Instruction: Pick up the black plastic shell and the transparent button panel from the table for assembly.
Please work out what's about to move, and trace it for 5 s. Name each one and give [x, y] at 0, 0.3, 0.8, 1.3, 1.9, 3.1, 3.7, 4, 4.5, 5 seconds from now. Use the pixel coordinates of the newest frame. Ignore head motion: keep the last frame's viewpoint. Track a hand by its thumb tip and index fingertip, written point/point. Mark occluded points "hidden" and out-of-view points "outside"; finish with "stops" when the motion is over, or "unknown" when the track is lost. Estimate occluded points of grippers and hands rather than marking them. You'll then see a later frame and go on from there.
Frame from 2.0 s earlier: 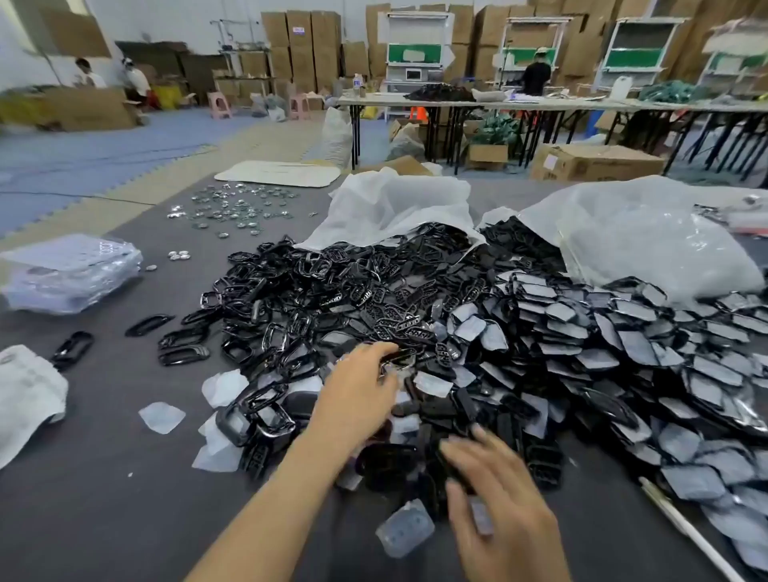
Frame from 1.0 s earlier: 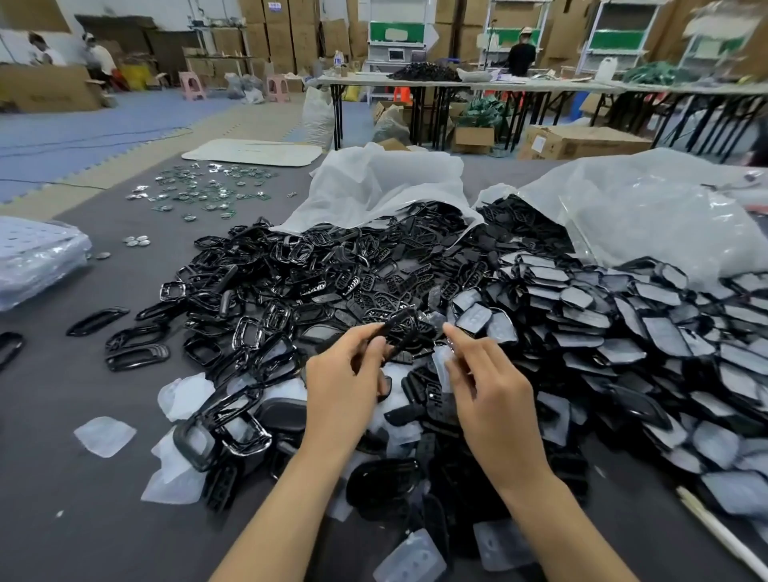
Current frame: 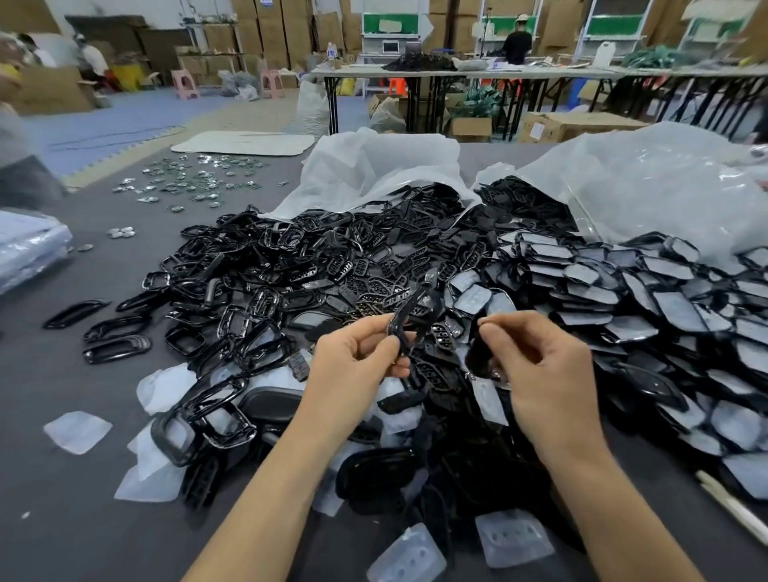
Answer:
black plastic key shell frame: [412, 314] [423, 357] [437, 335] [442, 340] [449, 356] [457, 362] [446, 356] [447, 363] [457, 356] [467, 351]
black button insert: [479, 353] [480, 332] [477, 316] [468, 340] [454, 357] [457, 362] [449, 355] [449, 361] [459, 352] [470, 348]
left hand: [395, 340]/[412, 322] [400, 344]/[427, 333] [406, 338]/[416, 303] [409, 341]/[419, 310] [420, 353]/[438, 325] [429, 358]/[447, 337] [428, 350]/[438, 339] [441, 365]/[445, 346] [448, 361]/[450, 338] [460, 367]/[470, 363]
right hand: [480, 327]/[476, 331] [490, 324]/[491, 314] [483, 339]/[494, 320] [463, 362]/[478, 333] [460, 363]/[458, 336] [461, 365]/[461, 325] [472, 355]/[470, 321] [473, 348]/[473, 318] [480, 332]/[477, 331] [494, 329]/[492, 336]

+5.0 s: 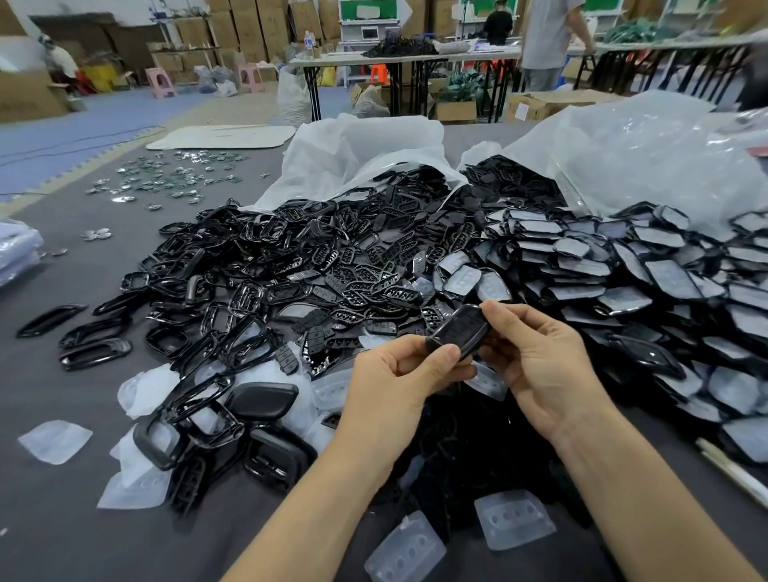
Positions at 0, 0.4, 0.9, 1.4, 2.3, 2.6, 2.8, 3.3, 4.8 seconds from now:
black button insert: [461, 329] [468, 329] [467, 325] [468, 321] [449, 333] [451, 332] [450, 327] [455, 317] [477, 333]
left hand: [452, 349]/[462, 345] [461, 347]/[475, 349] [465, 345]/[474, 335] [458, 346]/[471, 331] [424, 339]/[450, 328] [420, 334]/[445, 323] [416, 330]/[444, 323] [441, 342]/[439, 299] [458, 368]/[476, 327]
right hand: [485, 308]/[484, 315] [487, 303]/[480, 315] [492, 305]/[483, 313] [495, 303]/[486, 307] [460, 333]/[462, 319] [469, 322]/[466, 312] [470, 319]/[467, 312] [483, 318]/[473, 284] [471, 333]/[466, 308]

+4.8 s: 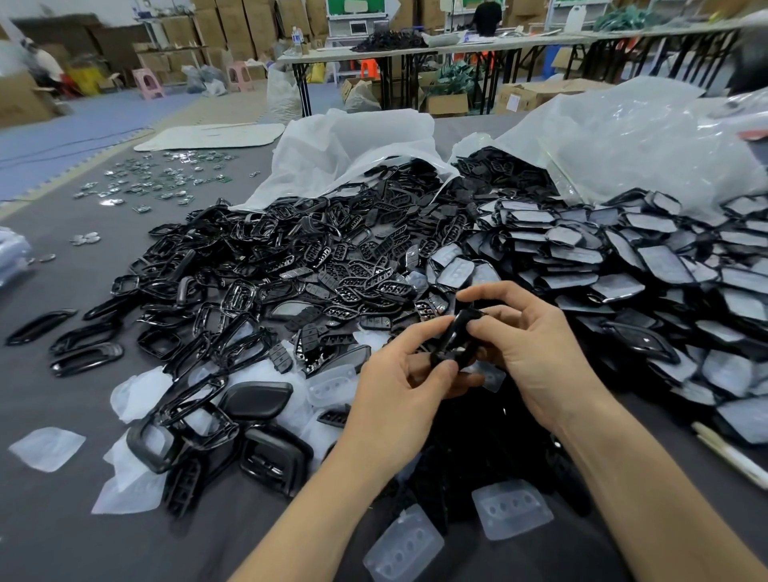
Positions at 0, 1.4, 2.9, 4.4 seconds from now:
black plastic key shell frame: [457, 338] [419, 302] [442, 317] [438, 321]
black button insert: [468, 326] [461, 306] [457, 305] [441, 321]
left hand: [450, 363]/[467, 320] [405, 322]/[413, 302] [425, 334]/[447, 313] [413, 316]/[430, 325]
right hand: [462, 327]/[456, 301] [465, 316]/[462, 313] [462, 315]/[451, 311] [454, 311]/[442, 318]

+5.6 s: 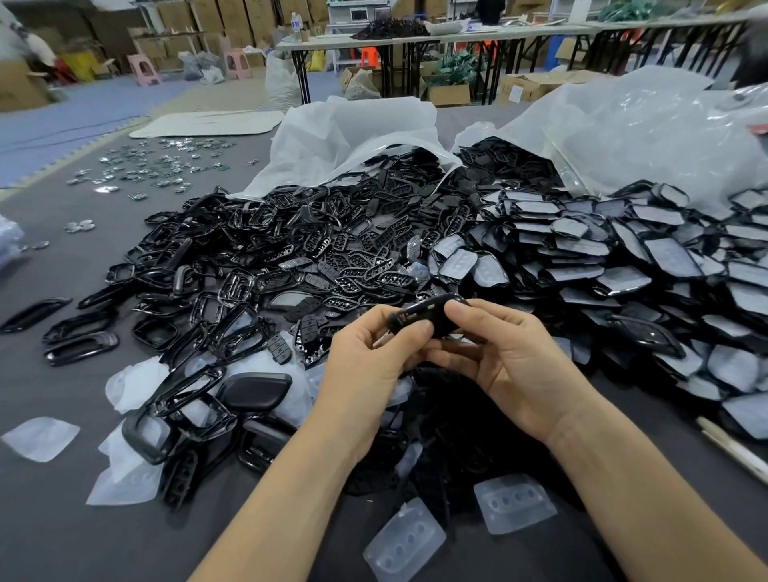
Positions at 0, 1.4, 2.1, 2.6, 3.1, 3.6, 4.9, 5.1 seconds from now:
black plastic key shell frame: [425, 317] [426, 301] [425, 296] [427, 296] [425, 297] [460, 317] [461, 322] [456, 343]
black button insert: [426, 312] [428, 297] [428, 294] [429, 293] [428, 295] [461, 313] [464, 320] [457, 342]
left hand: [431, 325]/[427, 323] [401, 299]/[422, 303] [413, 306]/[432, 301] [416, 306]/[432, 303] [411, 302]/[433, 302] [473, 356]/[465, 342] [430, 342]/[467, 316] [448, 335]/[448, 310]
right hand: [445, 311]/[427, 315] [459, 309]/[437, 310] [462, 304]/[437, 312] [465, 302]/[437, 311] [459, 313]/[431, 313] [489, 280]/[494, 287] [470, 294]/[474, 278] [459, 324]/[456, 292]

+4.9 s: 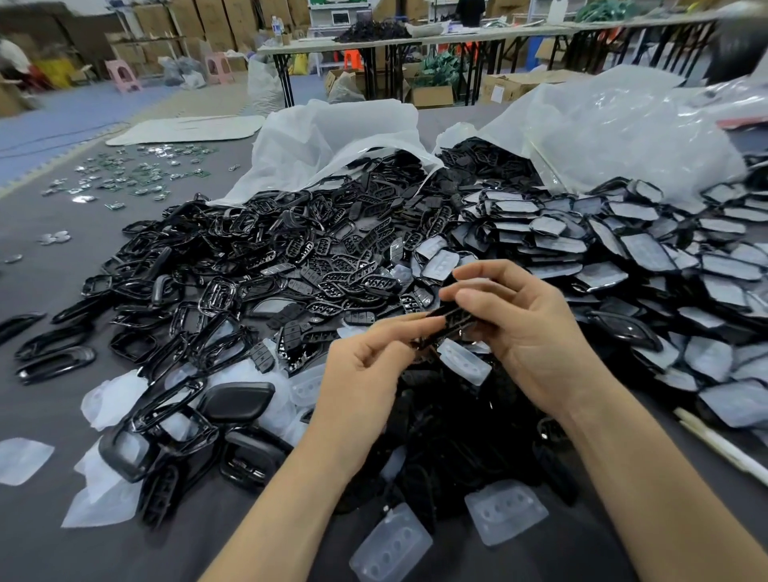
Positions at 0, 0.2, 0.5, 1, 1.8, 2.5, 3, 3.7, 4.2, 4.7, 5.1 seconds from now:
black plastic key shell frame: [442, 324] [437, 346] [415, 348] [399, 342] [403, 343] [402, 346] [404, 346] [410, 344] [414, 350] [416, 351] [420, 354]
black button insert: [444, 322] [438, 344] [417, 346] [400, 339] [404, 341] [403, 343] [405, 344] [412, 342] hidden hidden hidden
transparent button panel: [463, 361] [463, 361] [463, 361] [458, 350] [457, 312] [459, 301] [462, 315] [469, 321] [428, 350] [421, 345] [419, 350]
left hand: [412, 345]/[447, 318] [429, 338]/[428, 313] [413, 348]/[432, 330] [402, 338]/[407, 322] [402, 343]/[420, 323] [402, 343]/[419, 323] [406, 347]/[421, 325] [412, 365]/[430, 327] [423, 364]/[443, 327] [425, 364]/[448, 325] [406, 353]/[448, 326]
right hand: [449, 296]/[453, 280] [440, 326]/[435, 295] [460, 308]/[464, 299] [451, 347]/[458, 343] [461, 310]/[472, 312] [460, 305]/[462, 285] [461, 305]/[463, 299] [471, 298]/[474, 294] [419, 328]/[424, 326] stops

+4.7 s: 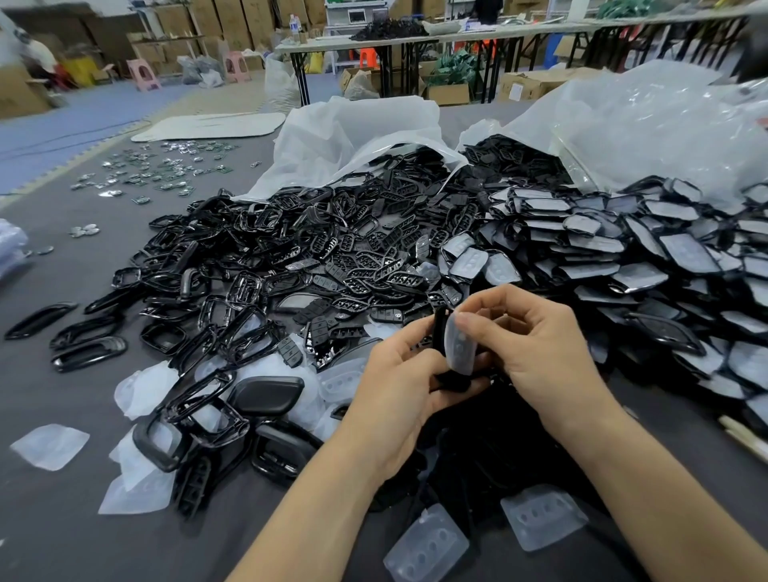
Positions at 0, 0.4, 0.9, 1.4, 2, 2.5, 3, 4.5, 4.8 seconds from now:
black plastic key shell frame: [449, 349] [454, 353] [460, 356] [454, 354] [458, 356] [459, 356] [466, 359] [437, 342] [435, 345]
left hand: [458, 363]/[483, 324] [439, 352]/[483, 325] [451, 364]/[488, 327] [448, 362]/[481, 323] [460, 356]/[484, 328] [462, 356]/[491, 325] [464, 363]/[477, 311] [446, 342]/[455, 332] [451, 343]/[462, 334]
right hand: [451, 318]/[456, 321] [456, 321]/[460, 322] [448, 325]/[452, 323] [474, 303]/[474, 307] [455, 330]/[460, 324] [458, 331]/[464, 320] [456, 323]/[458, 328] [459, 335]/[463, 322] [449, 340]/[461, 330]

